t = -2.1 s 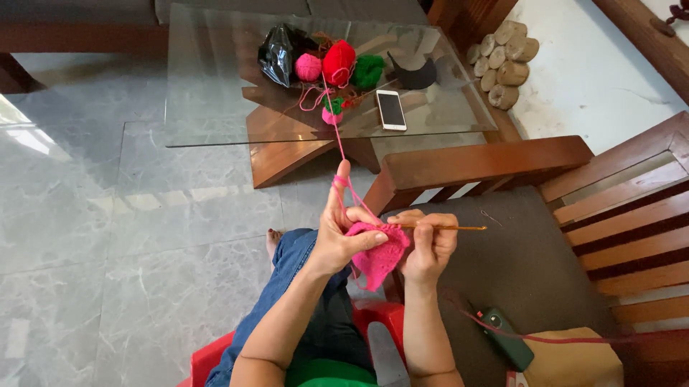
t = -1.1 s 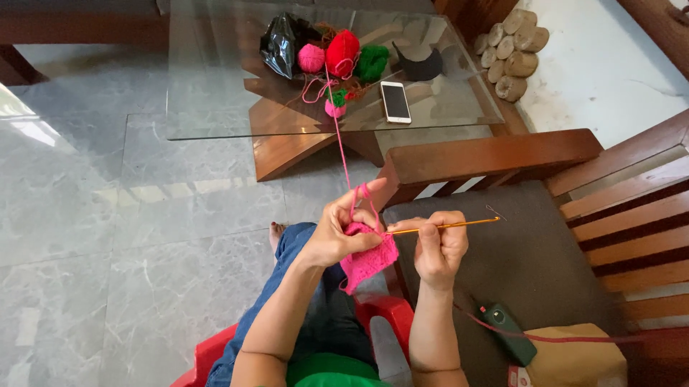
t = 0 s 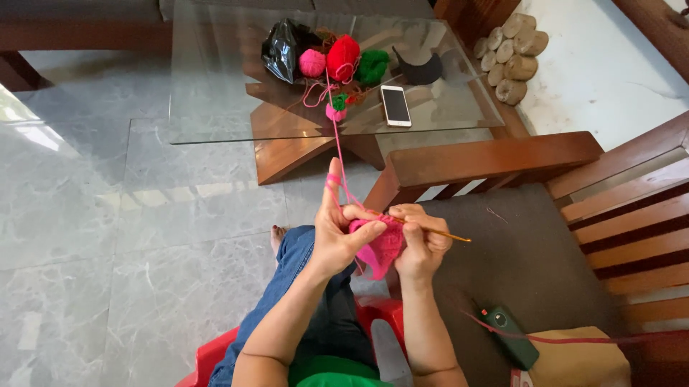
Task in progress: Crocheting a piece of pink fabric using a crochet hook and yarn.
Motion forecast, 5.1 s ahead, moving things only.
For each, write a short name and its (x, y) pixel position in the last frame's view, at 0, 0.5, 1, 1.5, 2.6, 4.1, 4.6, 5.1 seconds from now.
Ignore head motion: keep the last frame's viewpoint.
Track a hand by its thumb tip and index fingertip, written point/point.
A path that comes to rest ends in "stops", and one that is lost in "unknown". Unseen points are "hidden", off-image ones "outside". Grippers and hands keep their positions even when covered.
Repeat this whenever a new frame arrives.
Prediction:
pink crocheted fabric piece: (381, 247) (375, 252) (355, 278) (378, 231) (385, 233) (375, 244) (371, 254) (377, 255)
gold crochet hook: (431, 230) (437, 236) (440, 235) (420, 226) (435, 215) (411, 249) (445, 246) (430, 226)
left hand: (384, 228)/(330, 164) (381, 225)/(355, 166) (377, 257)/(396, 206) (398, 231)/(359, 174) (400, 247)/(392, 193) (393, 221)/(376, 184) (390, 231)/(384, 196) (385, 230)/(380, 210)
right hand: (406, 224)/(406, 222) (422, 231)/(419, 228) (434, 239)/(428, 237) (410, 214)/(408, 221) (435, 215)/(428, 217) (397, 239)/(406, 235) (436, 239)/(430, 236) (418, 222)/(417, 227)

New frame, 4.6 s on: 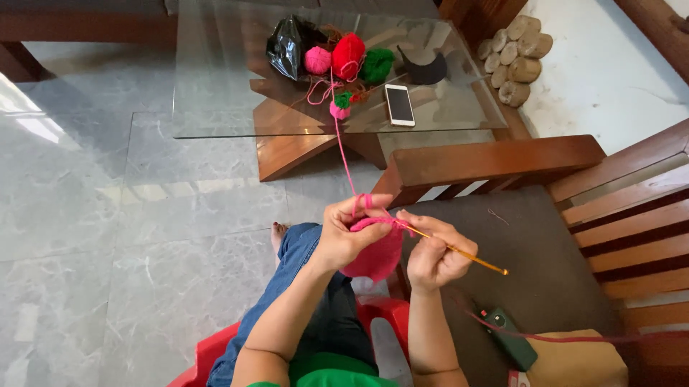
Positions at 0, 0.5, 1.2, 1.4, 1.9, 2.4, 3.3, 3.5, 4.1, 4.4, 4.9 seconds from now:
pink crocheted fabric piece: (375, 253) (380, 254) (373, 232) (371, 259) (367, 251) (370, 269) (382, 236) (379, 237) (379, 242) (381, 242) (379, 262)
gold crochet hook: (450, 246) (435, 227) (407, 236) (414, 229) (449, 235) (439, 223) (419, 235) (411, 236) (449, 230) (456, 240) (447, 223)
left hand: (394, 230)/(389, 196) (389, 229)/(384, 209) (392, 225)/(356, 174) (391, 229)/(356, 166) (387, 229)/(368, 170) (386, 243)/(387, 190) (394, 224)/(365, 174) (397, 228)/(366, 175) (392, 230)/(379, 183) (393, 230)/(388, 192) (390, 242)/(392, 206)
right hand: (441, 239)/(434, 236) (423, 222)/(421, 227) (389, 228)/(398, 230) (399, 225)/(401, 222) (435, 231)/(432, 231) (434, 223)/(433, 226) (398, 223)/(401, 224) (395, 227)/(399, 226) (437, 225)/(436, 225) (439, 232)/(438, 230) (441, 223)/(439, 224)

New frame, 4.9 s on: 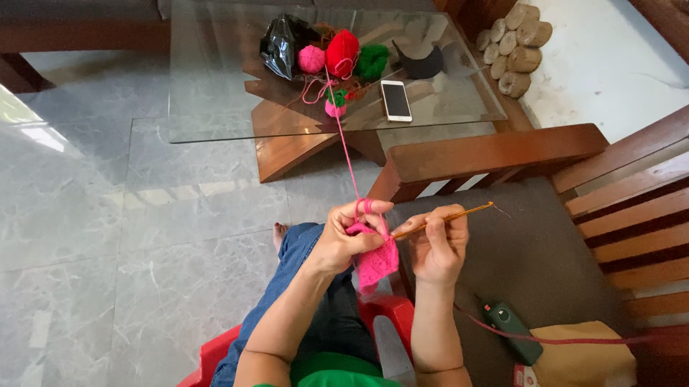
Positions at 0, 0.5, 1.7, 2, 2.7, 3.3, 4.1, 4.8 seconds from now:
pink crocheted fabric piece: (376, 260) (380, 251) (390, 242) (399, 257) (382, 251) (382, 245) (368, 266) (382, 233)
gold crochet hook: (442, 219) (453, 228) (441, 213) (455, 219) (413, 230) (444, 223) (449, 221) (429, 207)
left hand: (386, 240)/(387, 204) (384, 234)/(381, 201) (379, 222)/(371, 222) (375, 235)/(362, 225) (396, 232)/(349, 168) (387, 225)/(353, 165) (389, 253)/(395, 192) (391, 232)/(387, 184)
right hand: (437, 219)/(435, 220) (444, 224)/(444, 226) (442, 213)/(438, 214) (453, 218)/(448, 221) (400, 225)/(404, 223) (437, 221)/(434, 217) (444, 227)/(438, 225) (416, 200)/(411, 206)

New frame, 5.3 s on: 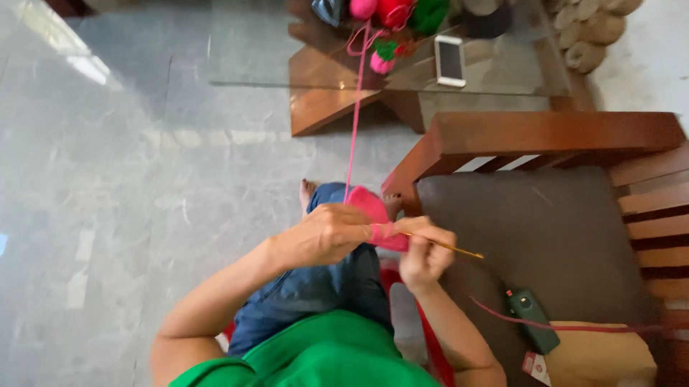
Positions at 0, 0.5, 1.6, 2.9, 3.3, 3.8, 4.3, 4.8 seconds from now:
pink crocheted fabric piece: (377, 220) (371, 225) (382, 208) (429, 199) (448, 193) (448, 154) (444, 141) (445, 128)
gold crochet hook: (441, 244) (407, 208) (427, 196) (484, 198) (521, 209) (504, 159) (493, 133) (487, 129)
left hand: (372, 238)/(370, 241) (369, 221)/(365, 206) (391, 197)/(378, 172) (435, 219)/(446, 181) (434, 214)/(446, 184) (445, 161)/(453, 149) (445, 134)/(436, 118) (448, 126)/(443, 107)
right hand: (422, 235)/(416, 236) (395, 203)/(395, 204) (409, 184)/(403, 183) (475, 181)/(469, 175) (517, 185)/(500, 174) (498, 138)/(486, 133) (487, 124)/(482, 116) (484, 115)/(481, 106)

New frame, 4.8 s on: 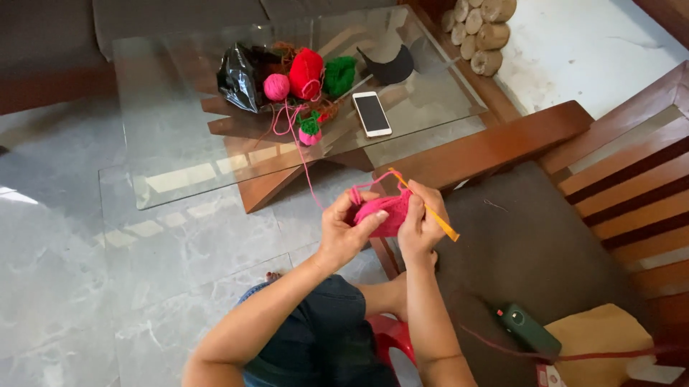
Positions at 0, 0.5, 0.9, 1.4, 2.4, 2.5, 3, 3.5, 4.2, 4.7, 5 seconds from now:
pink crocheted fabric piece: (385, 214) (390, 213) (393, 232) (406, 247) (365, 220) (365, 226) (367, 223) (355, 246) (339, 236) (339, 251) (342, 250)
gold crochet hook: (423, 204) (438, 207) (437, 206) (441, 210) (399, 217) (399, 214) (403, 224) (390, 223) (403, 207) (408, 215) (407, 234)
left hand: (388, 213)/(377, 197) (366, 185)/(362, 190) (336, 215)/(327, 226) (334, 201)/(328, 216) (369, 218)/(345, 160) (368, 221)/(351, 162) (373, 211)/(344, 158) (371, 218)/(339, 164) (359, 236)/(354, 185) (354, 236)/(352, 193) (356, 224)/(351, 190)
right hand: (417, 193)/(411, 185) (429, 197)/(425, 193) (426, 199)/(416, 196) (430, 205)/(416, 210) (386, 212)/(383, 199) (386, 211)/(382, 200) (393, 219)/(389, 210) (374, 219)/(374, 209) (404, 207)/(393, 210) (401, 211)/(393, 218) (385, 220)/(379, 223)

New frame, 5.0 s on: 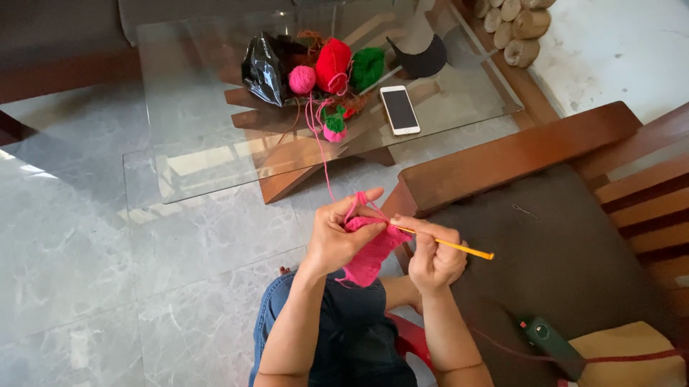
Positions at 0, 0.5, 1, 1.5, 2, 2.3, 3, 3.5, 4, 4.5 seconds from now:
pink crocheted fabric piece: (370, 253) (379, 234) (370, 253) (378, 252) (393, 239) (430, 256) (409, 260) (388, 242) (378, 257) (372, 264)
gold crochet hook: (442, 242) (411, 243) (439, 243) (441, 212) (436, 212) (468, 219) (437, 215) (411, 227) (437, 226) (447, 228)
left hand: (385, 227)/(382, 190) (393, 214)/(369, 174) (384, 228)/(375, 184) (382, 226)/(381, 203) (390, 225)/(379, 202) (361, 207)/(351, 186) (350, 238)/(366, 199) (397, 225)/(355, 171) (390, 235)/(358, 168) (385, 242)/(378, 183)
right hand: (420, 226)/(411, 228) (399, 231)/(403, 222) (420, 231)/(413, 228) (441, 212)/(429, 217) (427, 211)/(416, 214) (471, 218)/(458, 224) (438, 214)/(426, 221) (398, 224)/(398, 218) (425, 222)/(416, 223) (439, 226)/(433, 226)

